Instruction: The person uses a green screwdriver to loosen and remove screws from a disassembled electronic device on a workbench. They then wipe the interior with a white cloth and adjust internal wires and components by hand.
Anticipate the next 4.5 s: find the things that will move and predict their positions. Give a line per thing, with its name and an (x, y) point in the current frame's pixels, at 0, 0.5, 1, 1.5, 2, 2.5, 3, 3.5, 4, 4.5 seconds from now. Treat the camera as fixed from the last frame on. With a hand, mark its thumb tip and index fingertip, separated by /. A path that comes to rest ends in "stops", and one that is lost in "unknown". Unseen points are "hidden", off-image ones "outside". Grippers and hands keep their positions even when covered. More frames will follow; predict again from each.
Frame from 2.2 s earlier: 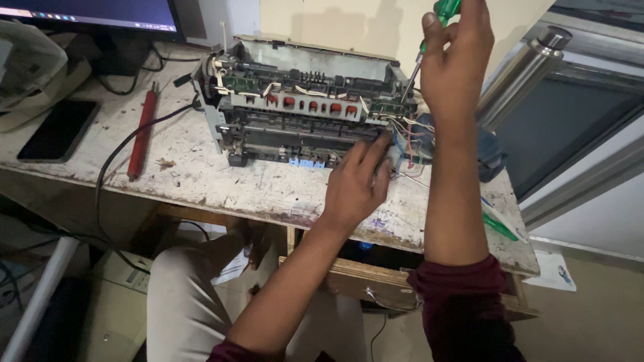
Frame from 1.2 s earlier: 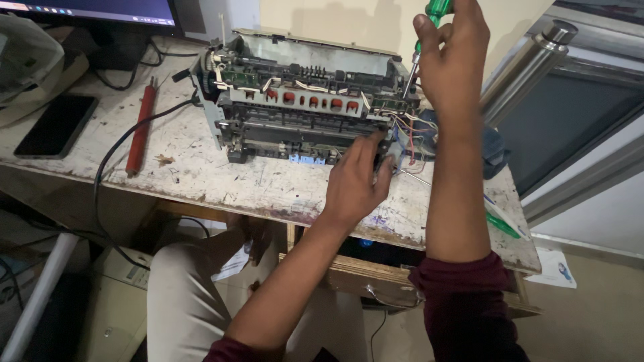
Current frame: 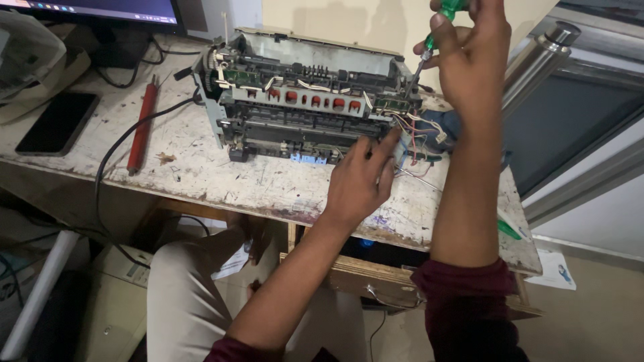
left hand: (390, 163)/(398, 128) (389, 161)/(397, 123) (386, 163)/(396, 122) (385, 169)/(397, 122) (384, 169)/(395, 121) (384, 170)/(395, 122) (384, 170)/(392, 125) (384, 170)/(393, 121) (390, 176)/(400, 142) (391, 175)/(391, 153)

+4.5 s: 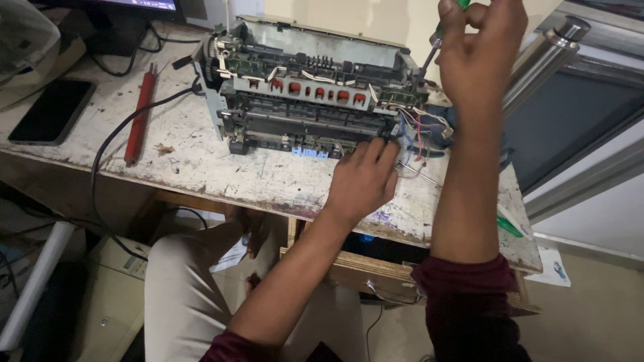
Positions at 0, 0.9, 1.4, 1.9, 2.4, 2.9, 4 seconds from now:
green-handled screwdriver: (441, 28) (450, 32) (439, 35) (435, 35) (435, 34) (436, 35) (453, 5)
left hand: (392, 171)/(393, 148) (392, 170)/(393, 150) (391, 165)/(392, 146) (389, 166)/(394, 131) (389, 166)/(392, 130) (389, 166)/(393, 132) (392, 169)/(399, 137)
right hand: (449, 7)/outside (467, 4)/outside (453, 4)/(460, 11) (447, 2)/(449, 0) outside (442, 7)/(453, 5) (441, 4)/outside

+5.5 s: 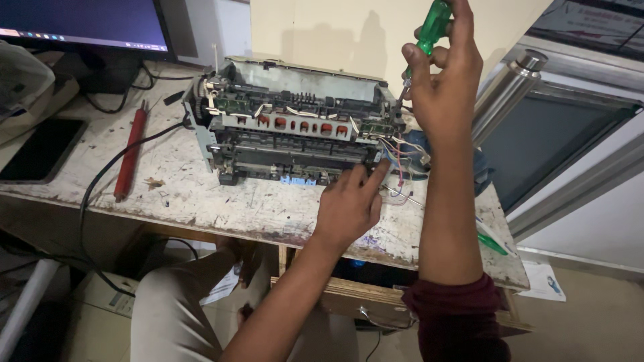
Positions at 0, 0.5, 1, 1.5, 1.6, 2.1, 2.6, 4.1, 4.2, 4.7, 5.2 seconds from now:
right hand: (409, 47)/(452, 2) (407, 47)/(447, 3) (409, 47)/(434, 5) (396, 53)/outside (408, 45)/outside (405, 61)/(411, 25) (401, 70)/(405, 31) (403, 75)/(421, 46) (406, 64)/(418, 25) (406, 66)/(408, 32) (406, 70)/(416, 40)

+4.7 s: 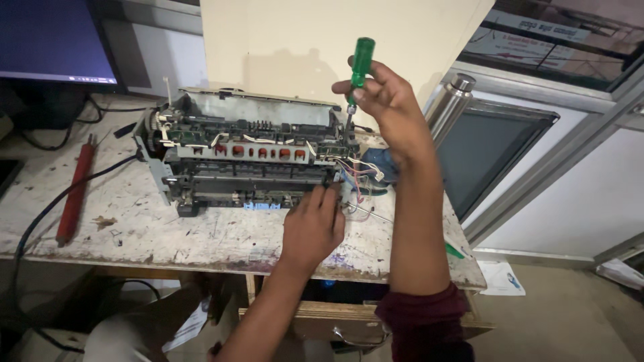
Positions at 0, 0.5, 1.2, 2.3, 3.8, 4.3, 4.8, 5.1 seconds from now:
left hand: (339, 211)/(336, 186) (338, 213)/(337, 187) (339, 213)/(336, 186) (347, 225)/(355, 191) stops
right hand: (349, 93)/(349, 63) (351, 96)/(357, 70) (345, 95)/(339, 70) (359, 82)/(377, 32) (340, 86)/(369, 34) (346, 97)/(370, 35) stops

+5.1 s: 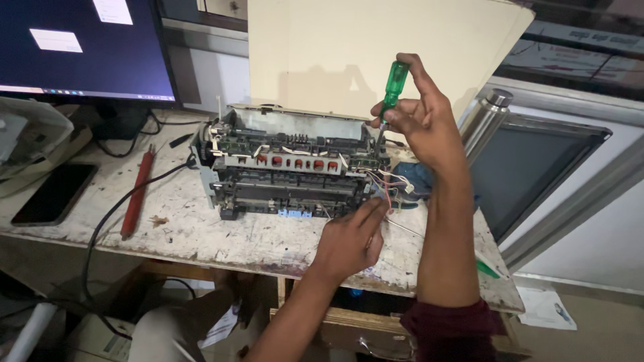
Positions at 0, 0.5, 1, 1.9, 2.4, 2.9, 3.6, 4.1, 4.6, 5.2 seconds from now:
green-handled screwdriver: (390, 101) (411, 86) (373, 111) (336, 125) (307, 146) (321, 151) (279, 125) (277, 132) (265, 141) (262, 143)
disassembled printer chassis: (292, 163) (292, 163) (292, 163) (292, 163) (282, 171) (295, 170) (301, 179) stops
left hand: (376, 231)/(385, 204) (376, 236)/(380, 220) (276, 233)/(273, 225) (100, 190)/(96, 190) (200, 195)/(207, 195) (208, 207)/(218, 212) (250, 211)/(245, 203) (255, 213)/(250, 208) (250, 214)/(248, 209) (245, 214)/(252, 209)
right hand: (384, 112)/(402, 55) (401, 91)/(447, 46) (373, 113)/(409, 62) (328, 134)/(336, 82) (302, 143)/(301, 89) (311, 144)/(307, 108) (283, 122)/(307, 51) (276, 130)/(303, 61) (273, 142)/(290, 75) (268, 144)/(284, 77)

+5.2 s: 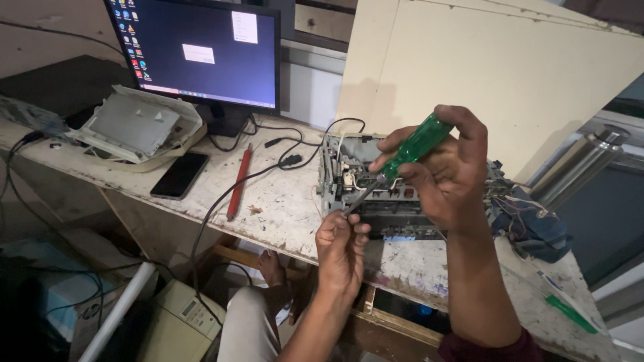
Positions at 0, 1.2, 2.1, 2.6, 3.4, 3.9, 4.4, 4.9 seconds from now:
green-handled screwdriver: (399, 161) (387, 134) (375, 137) (363, 131) (371, 139) (353, 127) (360, 128) (360, 129)
left hand: (341, 219)/(346, 216) (285, 183)/(290, 187) (293, 178)/(296, 184) (334, 184)/(329, 174) (349, 169)/(352, 164) (352, 172)/(352, 168) (351, 171)/(352, 166) (349, 167)/(352, 169)
right hand: (400, 163)/(434, 107) (381, 142)/(423, 81) (351, 148)/(377, 104) (347, 147)/(346, 142) (350, 159)/(354, 134) (352, 149)/(346, 133) (344, 155)/(343, 136) (349, 158)/(347, 132)

